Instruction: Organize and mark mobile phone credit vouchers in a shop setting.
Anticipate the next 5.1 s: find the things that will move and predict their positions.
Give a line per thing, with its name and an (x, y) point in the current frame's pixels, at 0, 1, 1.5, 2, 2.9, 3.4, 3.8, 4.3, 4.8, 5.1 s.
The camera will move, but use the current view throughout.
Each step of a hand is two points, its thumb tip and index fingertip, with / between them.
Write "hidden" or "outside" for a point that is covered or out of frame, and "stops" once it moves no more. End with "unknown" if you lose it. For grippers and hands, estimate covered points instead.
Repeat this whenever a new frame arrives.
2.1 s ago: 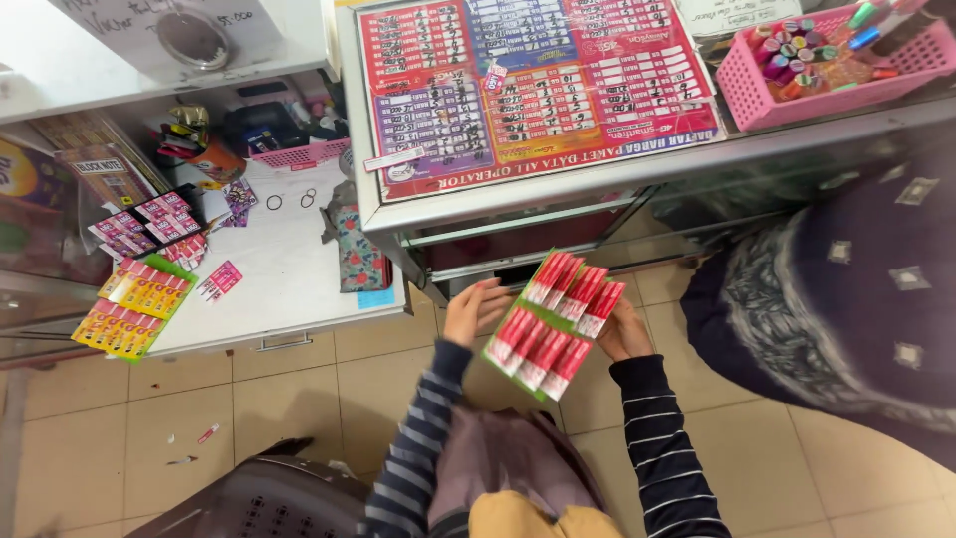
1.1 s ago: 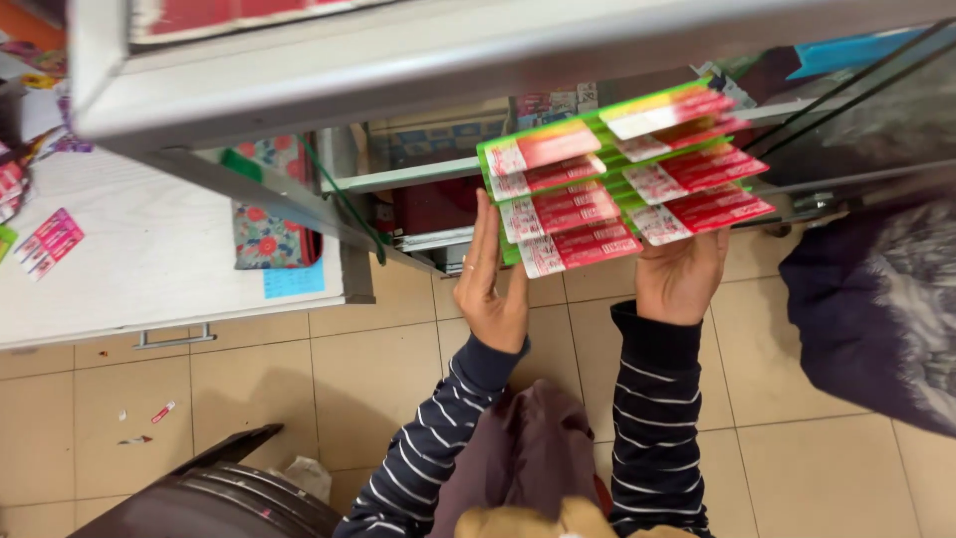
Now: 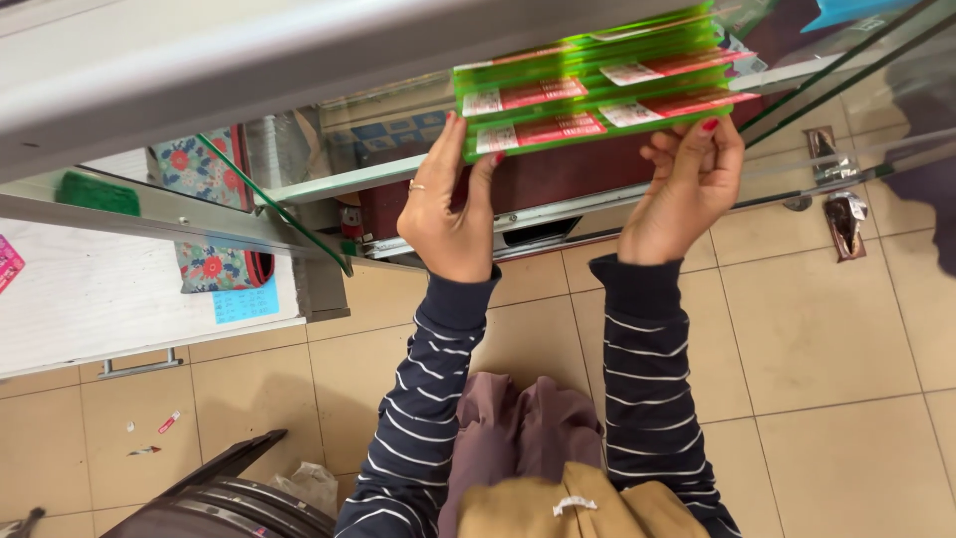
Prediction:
green rack of red vouchers: (595, 93) (736, 10) hidden hidden hidden hidden hidden hidden hidden hidden
left hand: (488, 155)/(459, 118) (548, 84)/(543, 43) (536, 128)/(536, 118) (550, 148)/(549, 130) (520, 163)/(513, 159) (461, 346)/(408, 278) (89, 485)/(9, 425) outside outside outside
right hand: (707, 125)/(711, 107) (659, 69)/(663, 13) (640, 62)/(647, 53) (641, 144)/(647, 129) (573, 117)/(575, 85) (500, 335)/(518, 242) (93, 502)/(52, 384) outside outside outside

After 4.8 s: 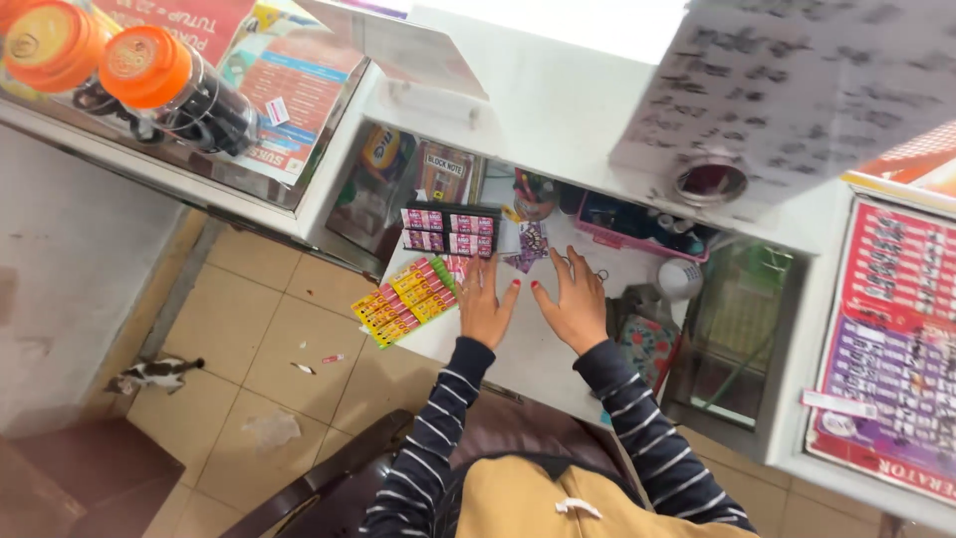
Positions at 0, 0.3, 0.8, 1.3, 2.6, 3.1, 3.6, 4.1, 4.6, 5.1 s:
black rack of pink vouchers: (450, 230) (449, 227) (467, 246) (523, 256) (716, 498) (841, 467) (798, 384) (796, 368) (759, 337) hidden
left hand: (515, 283)/(491, 251) (438, 235)/(412, 221) (423, 226)/(422, 231) (463, 232)/(474, 223) (709, 431)/(711, 447) (782, 481)/(776, 451) (798, 435)/(793, 417) (807, 414)/(815, 415) (804, 395)/(817, 398) (783, 369)/(798, 371)
right hand: (536, 285)/(553, 247) (504, 246)/(511, 222) (514, 240)/(515, 235) (575, 275)/(572, 267) (764, 529)/(757, 513) (875, 513)/(869, 516) (862, 447)/(858, 442) (869, 430)/(862, 425) (849, 396)/(842, 400) (835, 382)/(832, 393)

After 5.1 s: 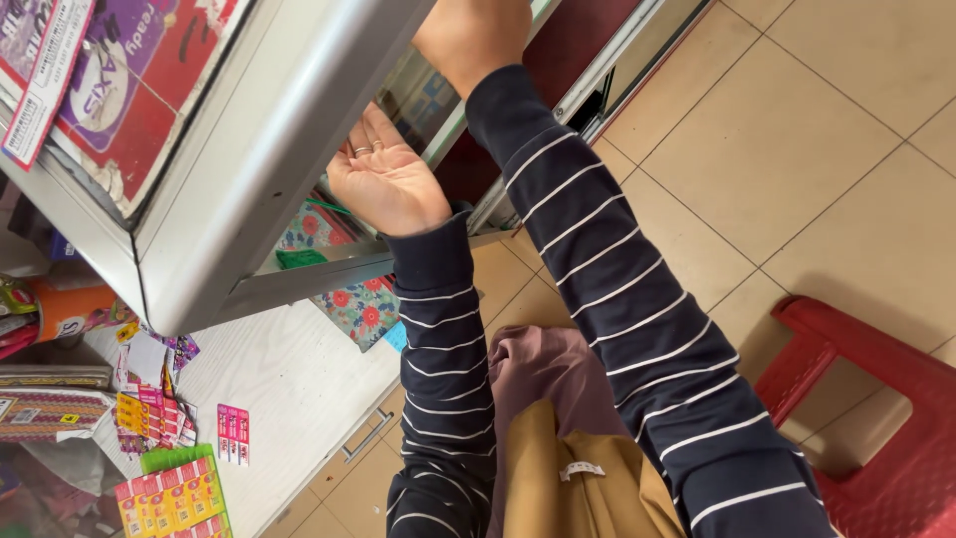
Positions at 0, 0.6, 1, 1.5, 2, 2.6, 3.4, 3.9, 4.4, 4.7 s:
green rack of yellow vouchers: (173, 499) (173, 499) (173, 499) (173, 499) outside outside outside outside outside outside
left hand: (319, 139)/(329, 104) (350, 242)/(343, 199) outside/(225, 480) outside outside outside outside/(82, 528) outside outside outside
right hand: outside/(434, 3) (397, 152)/(434, 82) outside/(244, 465) outside (190, 509)/(187, 508) (168, 522)/(170, 511) outside outside outside outside

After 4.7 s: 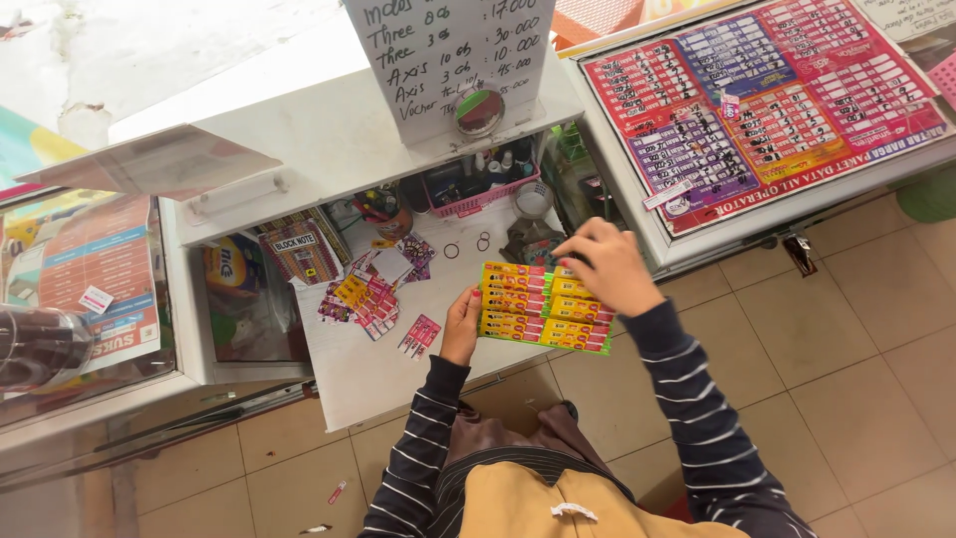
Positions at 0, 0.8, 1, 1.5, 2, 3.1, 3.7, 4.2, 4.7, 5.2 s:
green rack of yellow vouchers: (545, 308) (537, 304) (538, 303) (539, 306) (541, 304) (536, 303) (535, 293) (531, 296) (531, 338) (569, 353)
left hand: (477, 293)/(491, 284) (472, 293)/(488, 283) (472, 293)/(487, 283) (475, 295)/(490, 285) (470, 295)/(485, 285) (467, 296)/(482, 285) (458, 293)/(475, 282) (455, 302)/(466, 288) (458, 292)/(476, 288) (514, 269)/(542, 287)
right hand: (565, 268)/(562, 256) (534, 266)/(538, 263) (535, 261)/(541, 258) (523, 281)/(528, 275) (561, 265)/(565, 260) (566, 283)/(571, 280) (619, 255)/(608, 219) (624, 262)/(606, 223) (555, 293)/(528, 298) (606, 345)/(593, 331)

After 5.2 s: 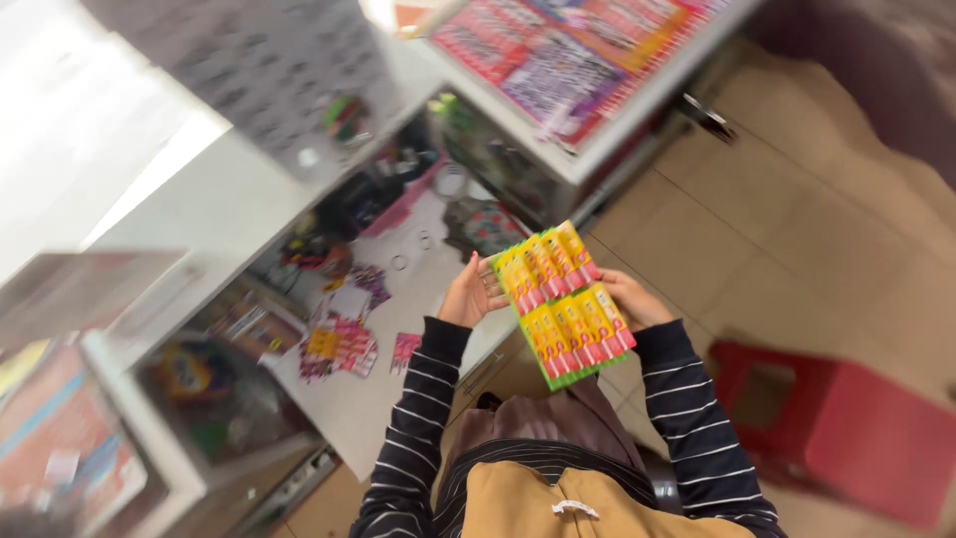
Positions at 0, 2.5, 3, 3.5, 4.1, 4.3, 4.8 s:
left hand: (474, 255)/(510, 258) (638, 114)/(634, 107) (635, 119)/(629, 112) (650, 119)/(644, 116) (657, 165)/(639, 147) (656, 182)/(640, 162) (607, 249)/(593, 230)

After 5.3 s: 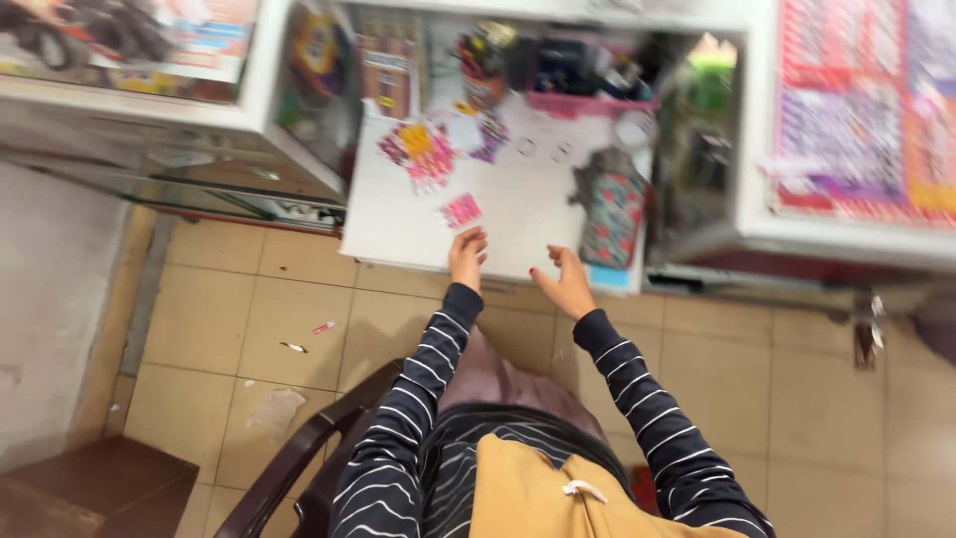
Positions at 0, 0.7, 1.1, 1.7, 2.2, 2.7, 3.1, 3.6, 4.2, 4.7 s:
white paper slip: (463, 133) (463, 133) (453, 111) (471, 145) (519, 114) (495, 138) (500, 140) (500, 141) (487, 131) (500, 136)
pile of loose pink and yellow vouchers: (418, 151) (409, 137) (408, 130) (433, 148) (425, 119) stops
bunch of purple vouchers: (490, 134) (481, 125) (483, 124) (537, 149) (537, 149) (537, 149) (537, 149) (537, 149) (537, 149) hidden
left hand: (478, 240)/(480, 229) (431, 180)/(419, 145) (430, 169)/(413, 140) (441, 172)/(433, 137) (503, 132)/(500, 113) (505, 114)/(492, 88) (503, 121)/(500, 118) (488, 123)/(499, 119) (470, 117)/(483, 115) (490, 131)/(494, 132)
right hand: (534, 271)/(551, 246) (447, 158)/(445, 129) (466, 139)/(464, 119) (484, 157)/(474, 123) (520, 112)/(525, 109) (493, 125)/(503, 114) (509, 124)/(515, 111) (513, 121)/(506, 121) (499, 123)/(493, 120) (507, 135)/(506, 126)

